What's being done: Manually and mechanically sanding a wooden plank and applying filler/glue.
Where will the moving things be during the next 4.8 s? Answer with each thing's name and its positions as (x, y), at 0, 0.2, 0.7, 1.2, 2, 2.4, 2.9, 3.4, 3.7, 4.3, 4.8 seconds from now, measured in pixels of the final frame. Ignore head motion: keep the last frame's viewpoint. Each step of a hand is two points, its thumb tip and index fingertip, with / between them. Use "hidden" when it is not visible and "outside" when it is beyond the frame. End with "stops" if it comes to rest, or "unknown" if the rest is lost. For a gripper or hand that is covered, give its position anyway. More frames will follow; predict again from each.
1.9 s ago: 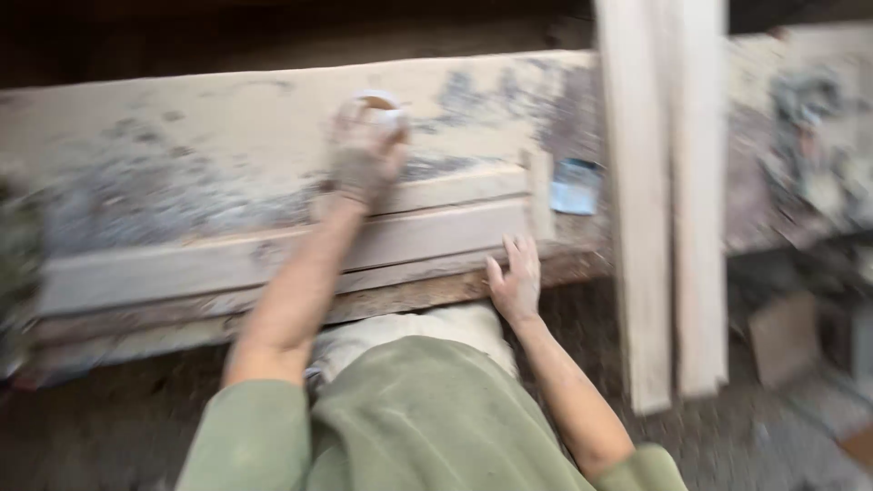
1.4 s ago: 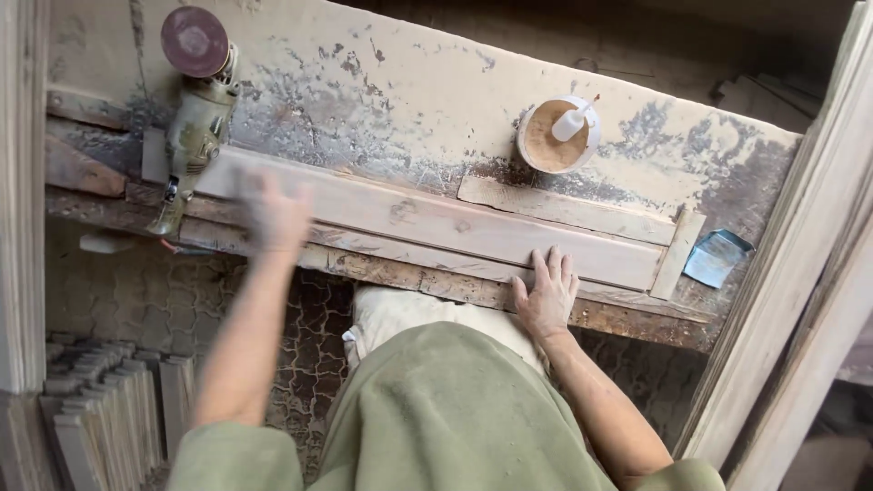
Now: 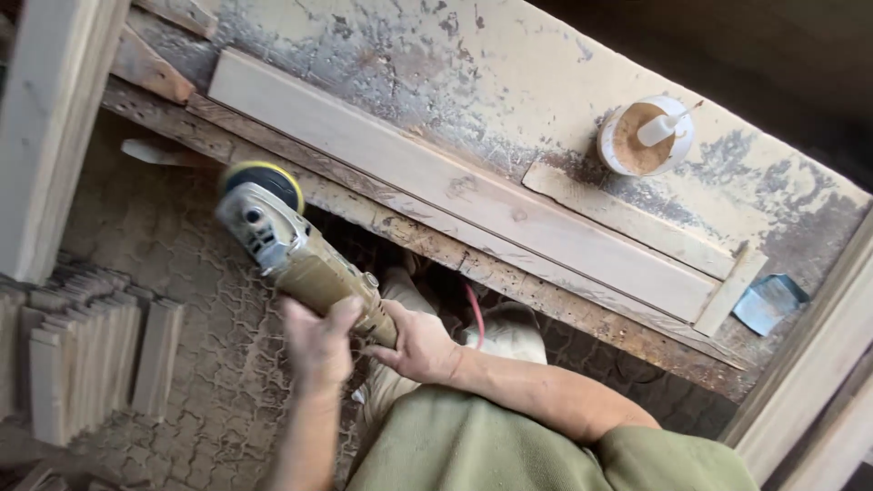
angle grinder with sanding disc: (311, 266) (320, 270) (342, 219) (397, 230) (421, 230) (468, 259) (653, 327) (619, 324) (600, 304) (248, 140) (371, 204)
left hand: (365, 297)/(335, 270) (356, 259)/(331, 260) (340, 261)/(328, 234) (376, 234)/(392, 241) (405, 250)/(410, 261) (452, 264)/(456, 275) (654, 331)/(633, 342) (604, 335)/(608, 333) (608, 308)/(580, 310) (225, 141)/(253, 169) (365, 225)/(359, 233)
right hand: (365, 356)/(373, 310) (381, 340)/(387, 304) (317, 228)/(328, 215) (382, 224)/(392, 220) (401, 237)/(411, 230) (464, 259)/(469, 250) (658, 314)/(649, 305) (603, 327)/(609, 311) (593, 306)/(590, 289) (231, 139)/(247, 134) (351, 191)/(354, 200)

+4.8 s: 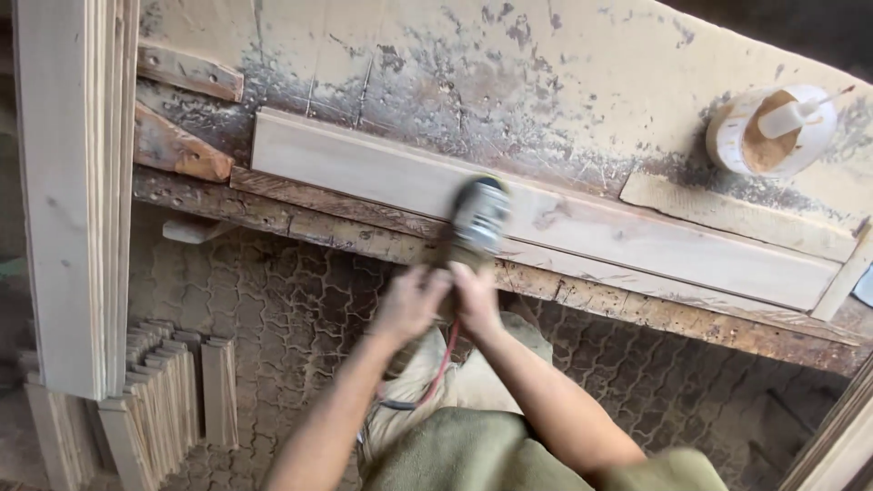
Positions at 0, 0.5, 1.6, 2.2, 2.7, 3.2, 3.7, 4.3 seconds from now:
angle grinder with sanding disc: (464, 256) (269, 229) (674, 323) (287, 237) (444, 270) (780, 348) (505, 293) (289, 255)
left hand: (460, 281)/(444, 281) (239, 247)/(277, 233) (690, 334)/(655, 320) (265, 257)/(291, 255) (431, 292)/(435, 300) (824, 367)/(756, 347) (500, 307)/(479, 304) (262, 275)/(286, 262)
right hand: (443, 250)/(444, 256) (242, 241)/(274, 230) (682, 320)/(659, 313) (260, 245)/(276, 229) (431, 281)/(438, 261) (811, 347)/(775, 342) (496, 294)/(495, 288) (258, 271)/(288, 255)

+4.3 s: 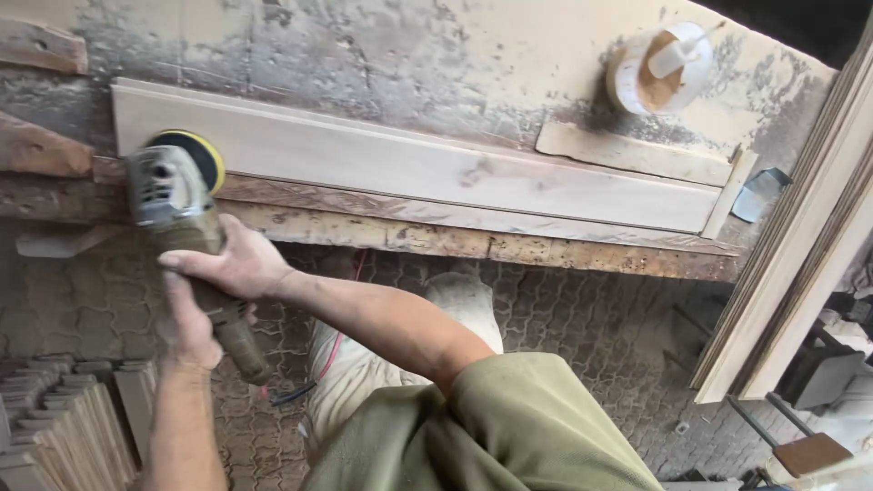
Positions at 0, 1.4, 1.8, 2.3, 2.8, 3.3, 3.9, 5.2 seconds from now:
angle grinder with sanding disc: (195, 245) (782, 479) (837, 367) (777, 219) (759, 224) stops
pale wooden plank with knots: (443, 168) (443, 168) (443, 168) (443, 168) (455, 171) (439, 180) (481, 169) hidden
left hand: (164, 273)/(194, 255) (665, 475)/(677, 453) (589, 385)/(573, 355) (487, 331)/(456, 311) (477, 175)/(454, 151) (492, 192)/(463, 162) (395, 325)/(371, 233) unknown
right hand: (155, 267)/(193, 245) outside/(755, 453) (790, 342)/(838, 330) (737, 220)/(781, 223) (719, 271)/(766, 270) (532, 294)/(526, 282) (491, 244)/(494, 254) (522, 319)/(524, 313)

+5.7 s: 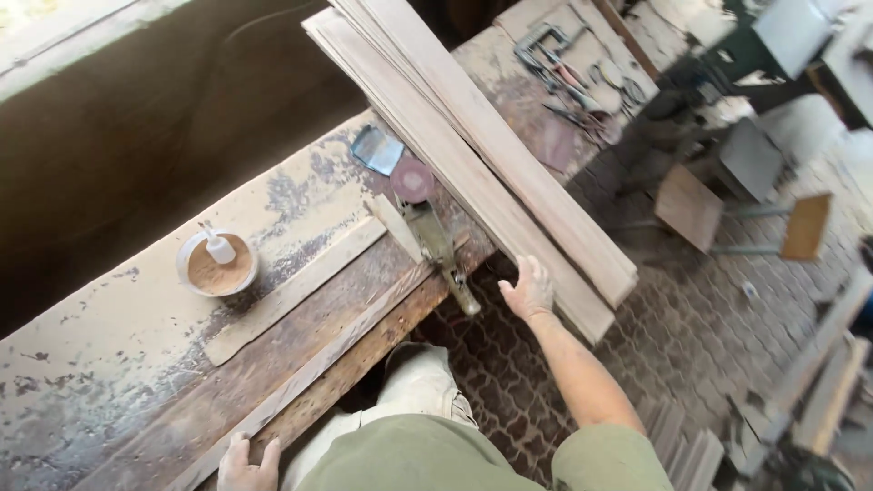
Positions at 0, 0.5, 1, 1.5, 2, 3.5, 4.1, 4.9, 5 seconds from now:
angle grinder with sanding disc: (432, 237) (432, 237) (432, 237) (432, 237) (432, 237) (432, 237) (430, 237) (331, 452) outside
pale wooden plank: (457, 175) (473, 181) (375, 231) (184, 464) (197, 448) (197, 432) stops
left hand: (277, 446)/(249, 438) (338, 445)/(320, 445) (348, 412)/(326, 404) outside outside (219, 438)/(181, 454) (361, 444)/(341, 449) outside/(349, 453) outside
right hand: (503, 284)/(521, 258) (517, 271)/(528, 234) (511, 331)/(514, 282) (396, 385)/(355, 355) (284, 407)/(232, 383) (386, 399)/(382, 376) (415, 250)/(437, 220) outside/(310, 455) outside

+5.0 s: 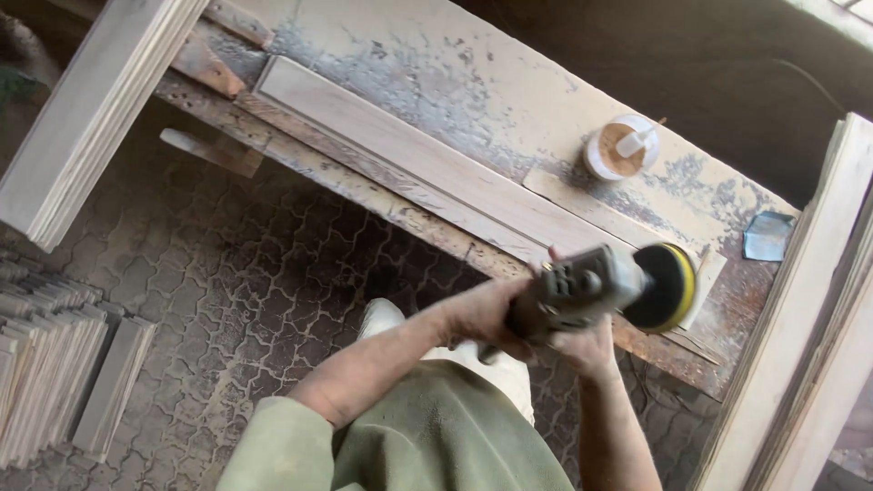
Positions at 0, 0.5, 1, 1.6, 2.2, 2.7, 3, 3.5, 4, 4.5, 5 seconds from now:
angle grinder with sanding disc: (570, 300) (350, 240) (440, 238) (314, 139) (321, 140) (544, 261) (637, 300) (437, 194) (243, 102) (458, 220) (632, 313)
left hand: (535, 366)/(544, 311) (378, 281)/(361, 250) (457, 281)/(422, 265) (301, 136)/(316, 160) (306, 147)/(320, 164) (538, 255)/(521, 271) (645, 297)/(623, 295) (434, 187)/(424, 211) (230, 100)/(254, 134) (438, 222)/(439, 231) (631, 313)/(600, 313)
right hand: (523, 326)/(542, 263) (386, 343)/(376, 307) (422, 261)/(430, 255) (299, 147)/(312, 148) (305, 133)/(320, 140) (539, 247)/(539, 247) (633, 306)/(633, 288) (434, 194)/(432, 194) (226, 91)/(240, 100) (456, 202)/(455, 206) (643, 307)/(626, 298)

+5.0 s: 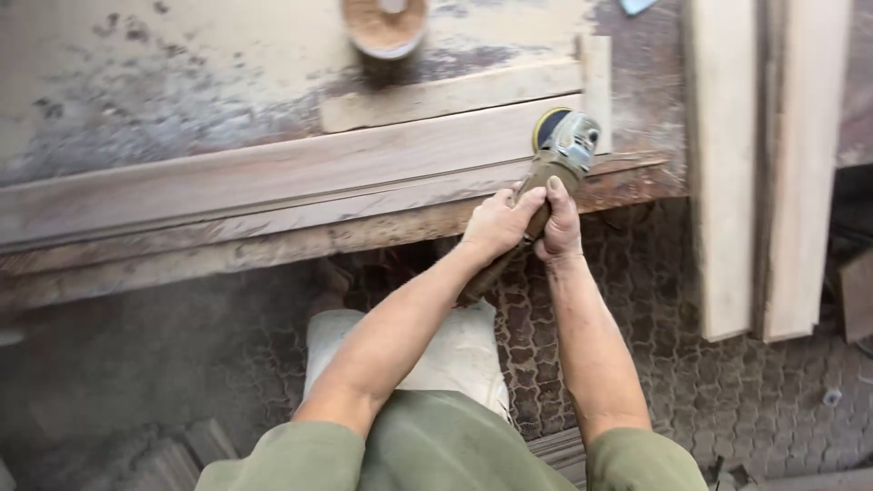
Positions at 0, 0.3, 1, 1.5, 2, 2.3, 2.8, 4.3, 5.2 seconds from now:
angle grinder with sanding disc: (540, 194) (354, 236) (75, 318) (438, 236) (397, 237) (129, 289) (181, 287) (629, 247) (691, 144)
pale wooden plank: (280, 175) (280, 175) (280, 175) (280, 175) (280, 175) (280, 175) (280, 175) (280, 175) (305, 173)
left hand: (540, 195)/(518, 205) (344, 240)/(345, 246) (41, 334)/(106, 321) (441, 235)/(434, 247) (385, 246)/(392, 249) (123, 293)/(168, 305) (158, 295)/(198, 295) (444, 371)/(430, 336) (316, 159)/(287, 142)
right hand: (548, 180)/(528, 178) (342, 226)/(341, 227) (41, 328)/(79, 304) (442, 220)/(433, 227) (406, 222)/(394, 225) (72, 300)/(93, 282) (145, 287)/(167, 268) (591, 243)/(637, 234) (665, 186)/(708, 176)

